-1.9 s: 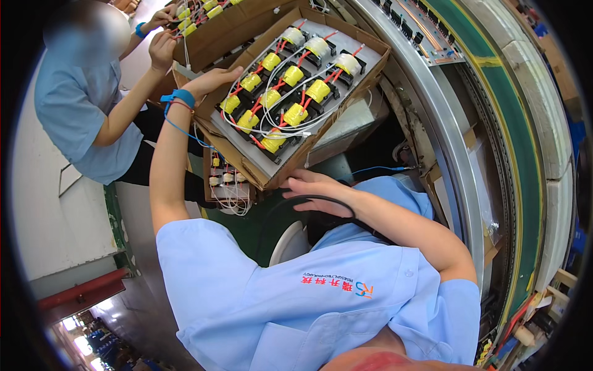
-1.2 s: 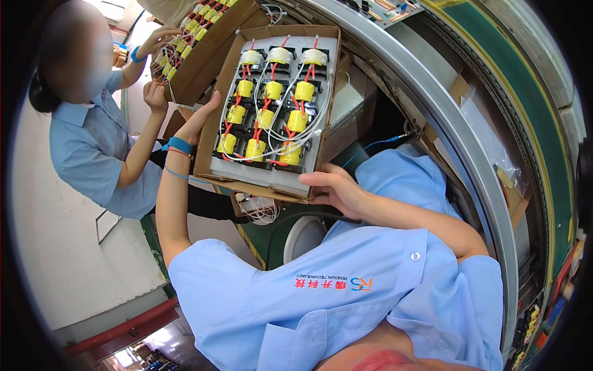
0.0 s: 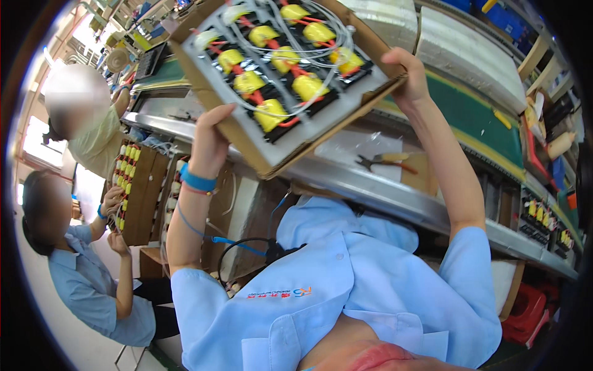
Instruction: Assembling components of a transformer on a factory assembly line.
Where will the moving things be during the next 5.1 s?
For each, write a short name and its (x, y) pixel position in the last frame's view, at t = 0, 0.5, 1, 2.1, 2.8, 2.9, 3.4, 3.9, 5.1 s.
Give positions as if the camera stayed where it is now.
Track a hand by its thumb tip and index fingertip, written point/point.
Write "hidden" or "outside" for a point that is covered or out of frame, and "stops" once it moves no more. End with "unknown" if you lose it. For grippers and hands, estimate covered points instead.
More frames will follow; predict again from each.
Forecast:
cardboard box of transformers: (283, 70) (365, 63) (374, 74) (376, 60) stops
circuit board with copper strips: (210, 106) (210, 106) (210, 106) (210, 106) (210, 106) (210, 106) (215, 115) (269, 125) (363, 151)
left hand: (228, 106)/(233, 102) (350, 82)/(352, 81) (356, 75)/(355, 87) (298, 53)/(296, 55) (169, 105)/(164, 103) (164, 106)/(159, 109) (164, 110)/(168, 117) (207, 102)/(212, 110) (362, 31)/(373, 25)
right hand: (385, 54)/(379, 57) (439, 58)/(437, 59) (443, 44)/(430, 42) (449, 67)/(455, 62) (431, 67)/(437, 66) (432, 48)/(439, 51) outside (392, 23)/(389, 18) (471, 73)/(460, 63)

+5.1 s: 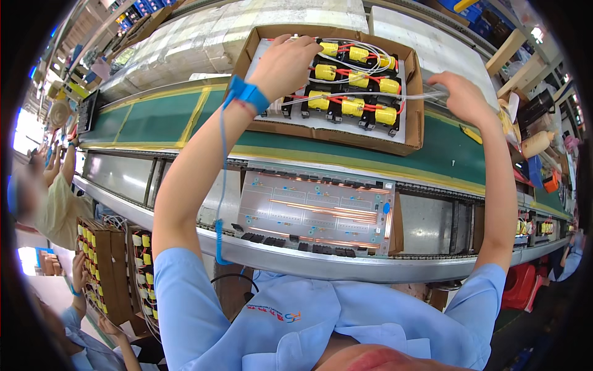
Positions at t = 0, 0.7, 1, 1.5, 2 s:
yellow transformer with red leads: (359, 54) (353, 55) (361, 52) (382, 25) (465, 94)
left hand: (303, 60)/(316, 49) (330, 52)/(321, 51) (318, 46)/(315, 45) (347, 54)/(327, 48) (334, 50)/(325, 45)
right hand: (443, 95)/(430, 83) (355, 65)/(352, 40) (357, 64)/(351, 33) (397, 29)/(396, 16) (476, 88)/(464, 82)

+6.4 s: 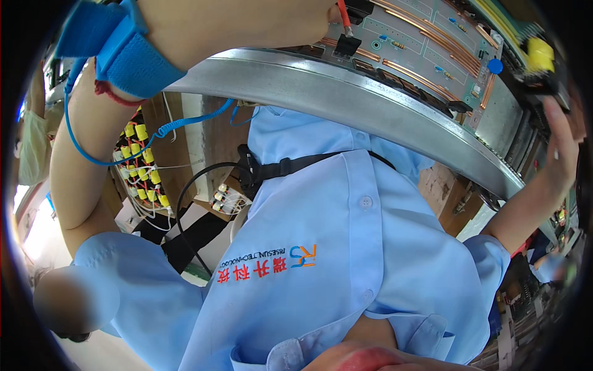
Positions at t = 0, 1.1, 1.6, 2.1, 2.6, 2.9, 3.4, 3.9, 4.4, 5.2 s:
yellow transformer with red leads: (539, 58) (447, 19) (449, 18) (434, 15) (418, 4) (415, 7) stops
yellow transformer with red leads: (352, 9) outside outside outside outside outside outside outside outside outside
left hand: outside (313, 16)/outside (323, 7)/outside (302, 5)/outside (331, 15)/outside (328, 12)/outside (226, 3)/outside (224, 29)/outside (256, 45)/outside outside

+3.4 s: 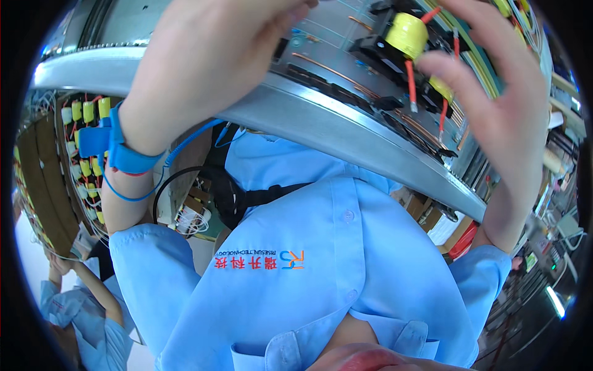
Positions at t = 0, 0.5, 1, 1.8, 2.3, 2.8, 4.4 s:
left hand: (303, 17)/outside (284, 45)/outside (317, 77)/(310, 14) outside outside outside unknown
right hand: (418, 64)/outside (414, 65)/(386, 21) (406, 72)/(389, 35) (421, 47)/outside unknown

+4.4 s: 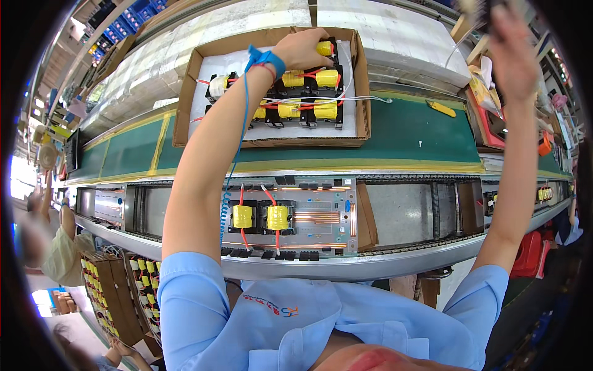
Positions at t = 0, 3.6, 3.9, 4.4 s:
white transformer with long white wires: (477, 11) (262, 239) (272, 234) (278, 224)
yellow transformer with red leads: (324, 48) (209, 224) (194, 215) (199, 212)
left hand: (328, 63)/(323, 37) (198, 244)/(191, 187) (194, 227)/(185, 191) (200, 229)/(186, 189)
right hand: (469, 9)/outside (331, 230)/(297, 198) (342, 225)/(305, 201) (329, 230)/(294, 203)

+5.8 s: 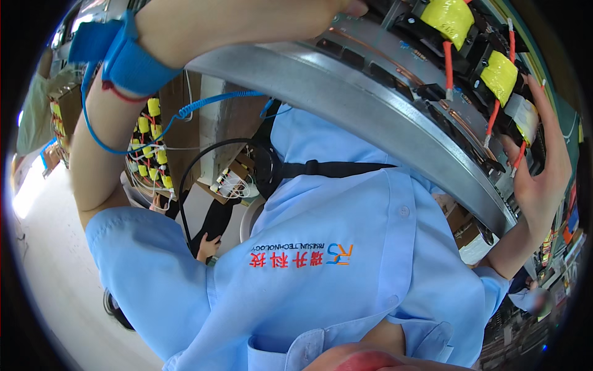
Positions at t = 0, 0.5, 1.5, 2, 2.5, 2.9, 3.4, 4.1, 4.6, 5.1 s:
white transformer with long white wires: (522, 118) (527, 115) (527, 121) (524, 128) (519, 132) (516, 109) (517, 119) stops
left hand: (356, 14)/outside outside (422, 16)/outside unknown
right hand: (513, 135)/(528, 83) (515, 130)/(530, 79) (515, 149)/(539, 85) (509, 150)/(532, 88) (510, 146)/(527, 84) (504, 134)/(520, 78) (560, 130)/(558, 118) (558, 126)/(549, 109) (578, 170)/(577, 150) unknown

